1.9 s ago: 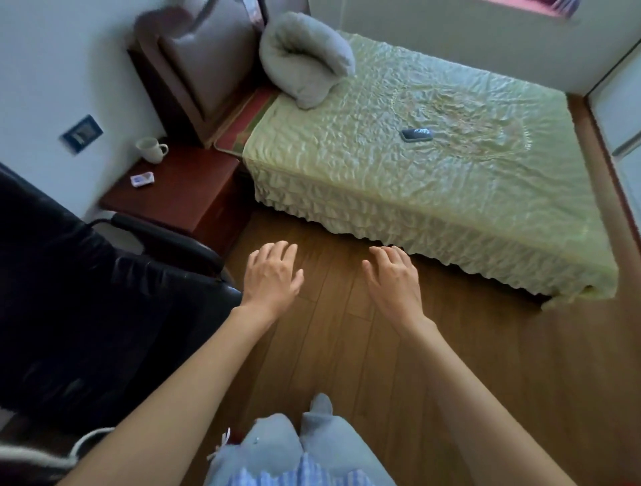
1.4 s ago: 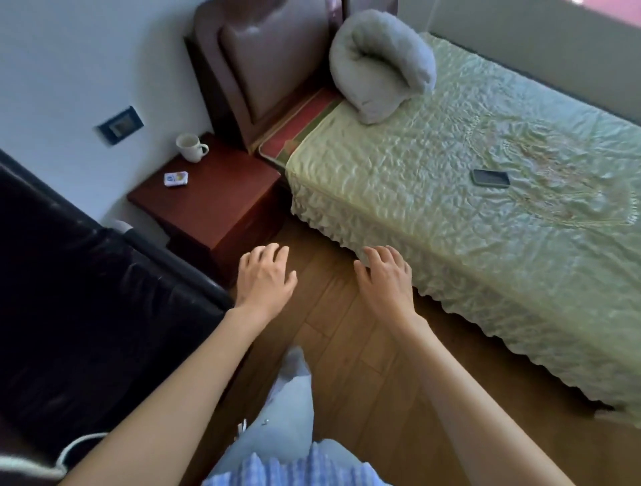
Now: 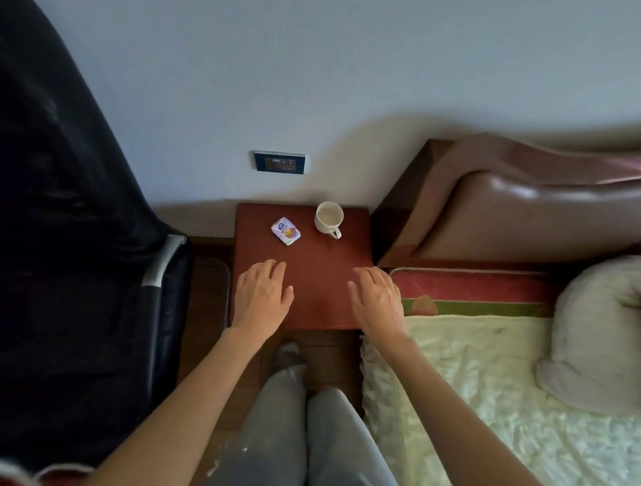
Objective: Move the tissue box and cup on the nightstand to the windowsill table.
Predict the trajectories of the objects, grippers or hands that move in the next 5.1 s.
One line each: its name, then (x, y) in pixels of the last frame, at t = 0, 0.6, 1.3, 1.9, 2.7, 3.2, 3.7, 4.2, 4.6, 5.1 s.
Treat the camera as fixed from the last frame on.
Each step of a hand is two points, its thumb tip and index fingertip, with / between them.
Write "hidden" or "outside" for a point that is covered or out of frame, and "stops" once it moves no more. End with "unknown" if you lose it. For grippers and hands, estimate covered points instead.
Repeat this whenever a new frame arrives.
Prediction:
small purple tissue pack: (285, 231) (285, 231) (289, 239) (293, 246) (275, 250) (199, 309) outside outside outside hidden
white ceramic cup: (329, 218) (329, 218) (329, 218) (329, 218) (315, 216) (262, 247) outside outside outside outside
left hand: (291, 284)/(282, 261) (290, 239)/(281, 226) (290, 237)/(283, 225) (295, 244)/(293, 241) (274, 250)/(274, 243) (197, 306)/(190, 302) outside outside unknown
right hand: (353, 283)/(356, 277) (338, 240)/(345, 226) (332, 235)/(340, 225) (333, 229)/(333, 232) (333, 229)/(339, 238) (293, 253)/(303, 263) outside outside outside outside

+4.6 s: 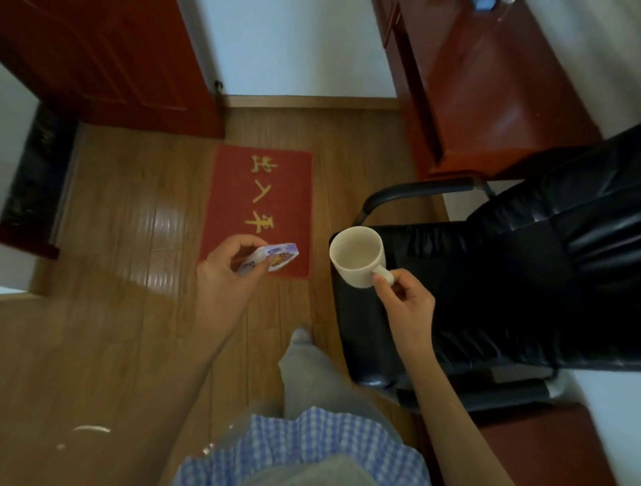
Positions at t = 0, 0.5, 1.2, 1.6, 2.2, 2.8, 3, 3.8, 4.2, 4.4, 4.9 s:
small purple tissue pack: (270, 259) (286, 122) outside outside outside outside outside outside outside outside (485, 13)
white ceramic cup: (359, 257) (359, 141) (379, 42) outside outside outside outside outside stops
left hand: (266, 257)/(264, 246) (284, 122)/(286, 109) outside outside outside outside outside outside outside outside (482, 9)/(485, 5)
right hand: (376, 277)/(377, 292) (371, 148)/(368, 158) (385, 40)/(376, 46) outside outside outside outside outside outside outside/(516, 2) (483, 12)/(499, 15)

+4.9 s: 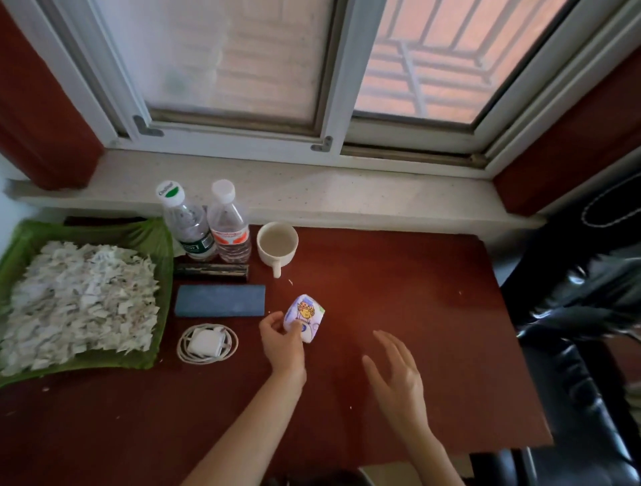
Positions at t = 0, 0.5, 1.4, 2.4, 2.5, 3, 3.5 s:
small purple tissue pack: (303, 318) (311, 307) (292, 300) stops
left hand: (298, 324)/(285, 313) (303, 351)/(317, 322) (300, 324)/(292, 301) (344, 402)/(341, 366) (354, 427)/(350, 389) outside outside
right hand: (365, 358)/(373, 333) (357, 338)/(363, 314) (374, 336)/(384, 317) (458, 468)/(474, 434) outside/(487, 455) outside outside

